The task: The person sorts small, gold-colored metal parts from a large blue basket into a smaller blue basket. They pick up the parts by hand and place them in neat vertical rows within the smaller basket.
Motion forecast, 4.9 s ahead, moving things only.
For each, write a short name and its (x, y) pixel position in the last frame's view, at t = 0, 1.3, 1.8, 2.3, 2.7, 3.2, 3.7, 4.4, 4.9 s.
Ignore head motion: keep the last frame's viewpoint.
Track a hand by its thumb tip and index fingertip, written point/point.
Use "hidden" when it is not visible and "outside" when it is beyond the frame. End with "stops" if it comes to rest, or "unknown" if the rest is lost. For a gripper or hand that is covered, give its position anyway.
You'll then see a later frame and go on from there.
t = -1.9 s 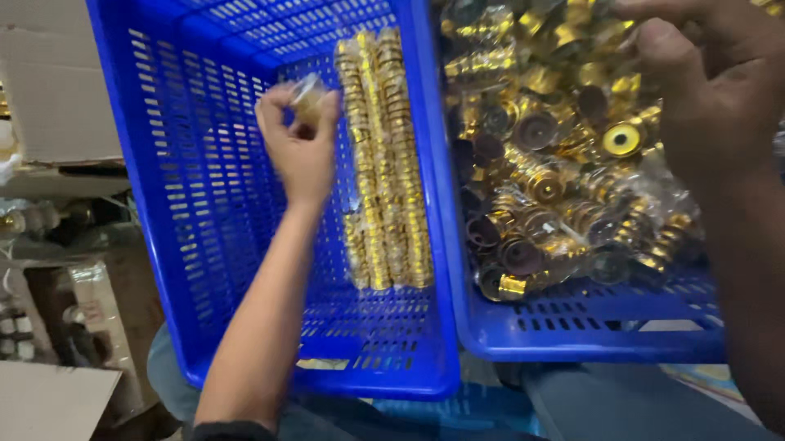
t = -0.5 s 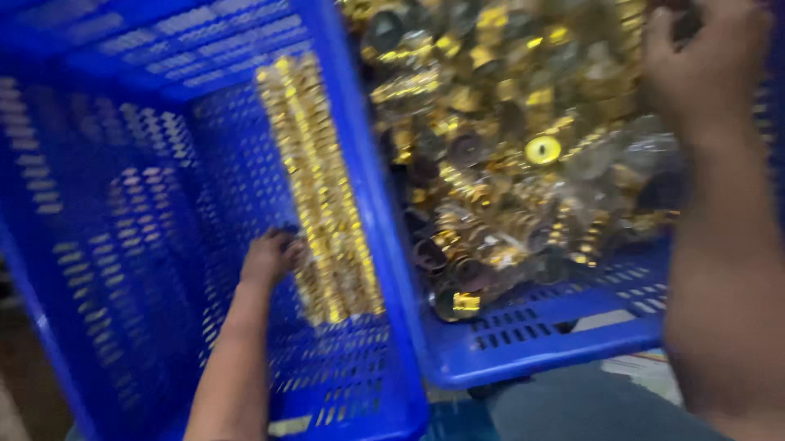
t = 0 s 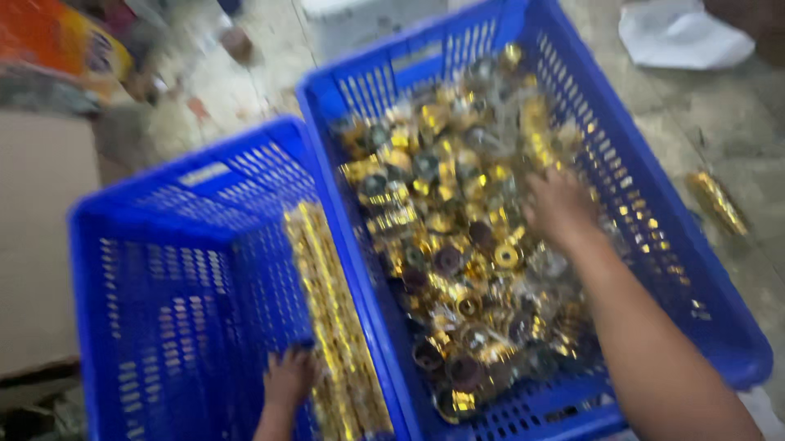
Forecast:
gold cap in clear wrap: hidden (397, 241) (415, 235) (409, 247) (405, 242) (409, 243) (409, 243) (398, 250) (260, 316)
gold cap in clear wrap: hidden hidden (517, 180) (418, 239) (409, 233) (414, 235) (415, 236) (401, 245) (262, 313)
left hand: (314, 363)/(308, 348) (398, 257)/(393, 238) (436, 250)/(412, 222) (427, 254)/(404, 233) (423, 256)/(399, 234) (429, 258)/(401, 233) (429, 265)/(403, 238) (417, 267)/(406, 241) (271, 311)/(263, 315)
right hand: (524, 204)/(525, 188) (438, 228)/(441, 203) (510, 197)/(519, 188) (426, 254)/(420, 248) (421, 254)/(410, 248) (428, 255)/(412, 250) (435, 261)/(418, 255) (427, 274)/(413, 255) (433, 263)/(418, 249)

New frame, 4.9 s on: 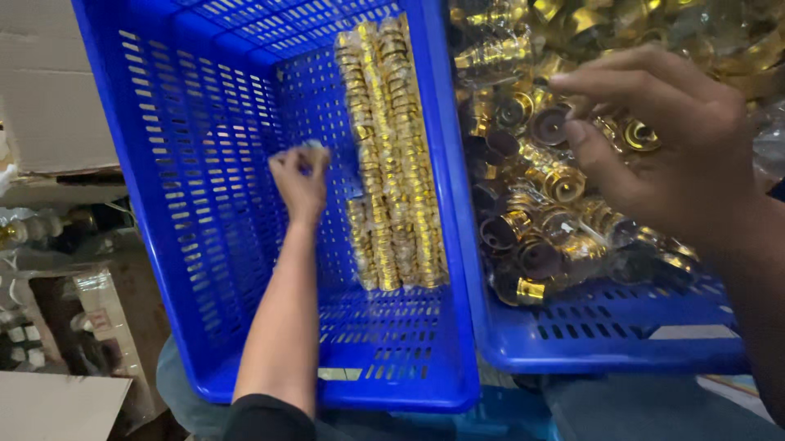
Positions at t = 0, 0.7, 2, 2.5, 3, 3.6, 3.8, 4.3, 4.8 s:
gold cap in clear wrap: (310, 157) (354, 201) hidden hidden hidden hidden hidden hidden hidden
gold cap in clear wrap: (313, 153) (354, 197) hidden hidden hidden hidden hidden hidden hidden
gold cap in clear wrap: hidden hidden (533, 81) (523, 97) (516, 101) (511, 118) (511, 119) (312, 154) (345, 176)
gold cap in clear wrap: hidden hidden hidden hidden (536, 98) (520, 113) (519, 109) (312, 149) (345, 173)
left hand: (322, 153)/(313, 156) (357, 218)/(350, 193) (459, 144)/(445, 74) (517, 131)/(534, 82) (519, 138)/(531, 14) (518, 147)/(529, 71) (524, 135)/(508, 88) (330, 154)/(313, 154) (353, 183)/(342, 170)
right hand: (570, 114)/(559, 85) (573, 105)/(564, 80) (554, 112)/(562, 97) (742, 99)/(752, 42) (559, 118)/(547, 106) (529, 134)/(530, 120) (551, 117)/(555, 83) (549, 140)/(548, 81) (544, 142)/(540, 86)

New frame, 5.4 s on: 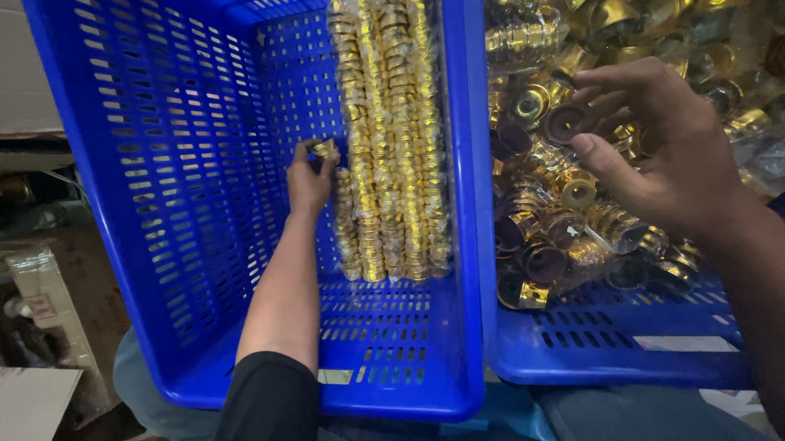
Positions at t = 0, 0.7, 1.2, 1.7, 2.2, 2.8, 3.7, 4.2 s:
gold cap in clear wrap: (324, 151) (327, 156) (332, 158) (336, 167) hidden hidden hidden hidden
gold cap in clear wrap: (325, 147) (329, 152) (333, 155) (336, 162) hidden hidden hidden hidden
gold cap in clear wrap: hidden hidden hidden hidden hidden outside (588, 112) (580, 99)
left hand: (335, 156)/(320, 145) (335, 157)/(329, 148) (340, 162)/(332, 154) (336, 159)/(336, 160) (335, 160)/(336, 161) (480, 97)/(474, 59) (628, 152)/(618, 70) (614, 136)/(642, 30)
right hand: (574, 138)/(580, 80) (576, 140)/(577, 83) (575, 139)/(576, 84) (578, 139)/(580, 83) outside (768, 15)/outside (715, 90)/(775, 59) (608, 101)/(607, 66)

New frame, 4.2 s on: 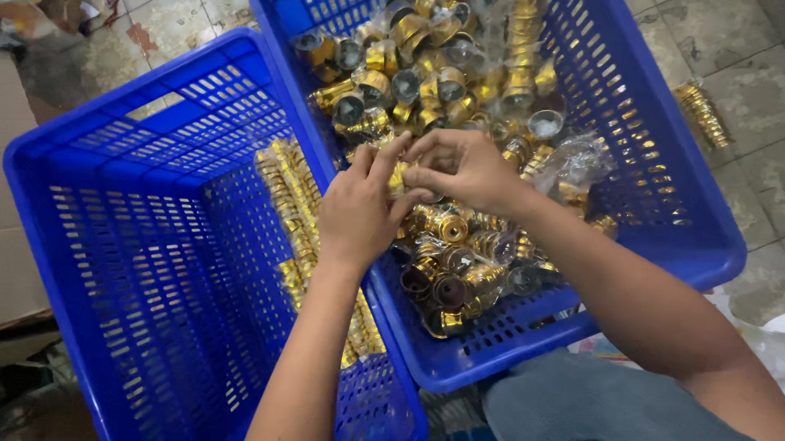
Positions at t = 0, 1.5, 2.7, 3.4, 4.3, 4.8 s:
gold cap in clear wrap: (395, 179) (386, 175) (293, 204) (260, 264) (286, 263) (286, 266)
gold cap in clear wrap: (406, 169) (390, 168) (289, 202) (260, 261) (284, 259) (284, 262)
left hand: (428, 193)/(406, 137) (418, 177)/(390, 150) (297, 194)/(282, 189) (253, 253)/(253, 257) (290, 267)/(282, 257) (290, 265)/(284, 262)
right hand: (410, 176)/(407, 157) (520, 196)/(495, 170) (507, 174)/(540, 158) (497, 161)/(518, 140) (500, 175)/(520, 154) (473, 192)/(463, 154)

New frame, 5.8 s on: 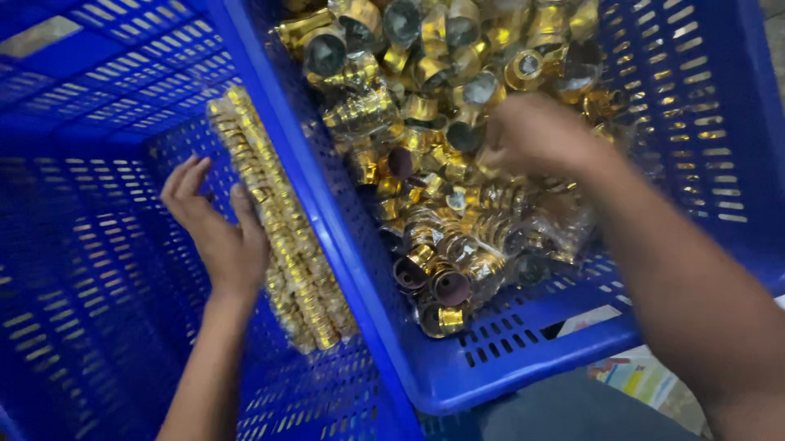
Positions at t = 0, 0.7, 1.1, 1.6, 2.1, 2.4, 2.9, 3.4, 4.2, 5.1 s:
gold cap in clear wrap: (491, 159) (423, 164) (409, 163) (392, 147) (396, 149) (400, 143) (409, 146) (412, 152) (399, 164) (144, 154)
gold cap in clear wrap: hidden hidden (459, 83) (402, 129) (404, 137) (410, 131) (418, 136) (420, 143) (405, 156) (149, 148)
left hand: (243, 190)/(217, 167) (419, 189)/(412, 148) (403, 194)/(399, 120) (400, 180)/(384, 120) (396, 180)/(389, 123) (391, 178)/(384, 108) (405, 173)/(395, 115) (407, 181)/(403, 122) (396, 196)/(389, 140) (167, 162)/(150, 160)
right hand: (491, 164)/(496, 163) (491, 81)/(486, 72) (453, 99)/(458, 93) (422, 138)/(398, 142) (426, 145)/(405, 153) (419, 157)/(409, 146) (439, 166)/(406, 101) (443, 167)/(407, 104) (423, 194)/(384, 123) (416, 182)/(393, 115)

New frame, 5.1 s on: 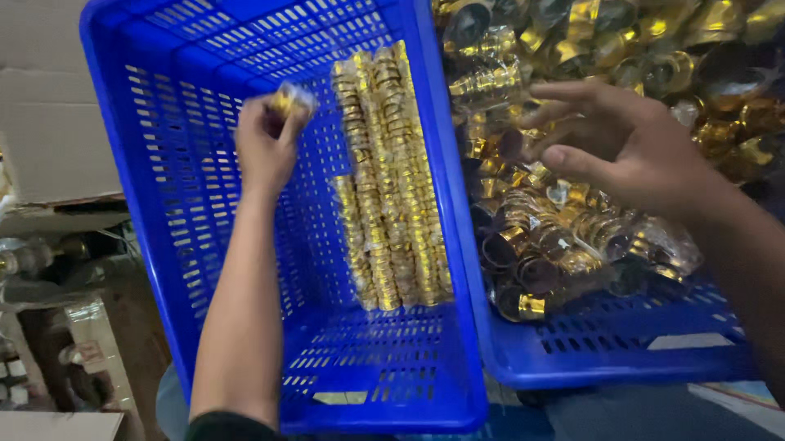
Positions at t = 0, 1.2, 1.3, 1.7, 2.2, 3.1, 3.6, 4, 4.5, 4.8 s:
gold cap in clear wrap: (290, 103) (341, 182) (342, 180) (344, 180) hidden hidden hidden hidden hidden hidden
gold cap in clear wrap: (294, 99) (340, 177) (341, 176) (343, 176) hidden hidden hidden hidden hidden hidden
gold cap in clear wrap: hidden hidden hidden hidden (587, 110) (648, 26) (523, 17) (505, 19) (510, 31) (547, 60)
gold cap in clear wrap: hidden hidden hidden hidden hidden hidden hidden hidden (556, 79) (590, 29)
left hand: (305, 114)/(292, 109) (341, 175)/(336, 173) (340, 172)/(338, 173) (337, 173)/(340, 173) (332, 166)/(330, 173) (535, 86)/(526, 22) (540, 25)/outside (520, 19)/outside (536, 35)/(518, 2) (557, 85)/(574, 15)
right hand: (546, 159)/(534, 94) (536, 192)/(519, 135) (536, 190)/(520, 134) (596, 103)/(590, 77) (590, 120)/(588, 106) (650, 29)/outside (532, 110)/(524, 82) (510, 103)/(505, 63) (547, 89)/(548, 86) (607, 52)/(606, 34)

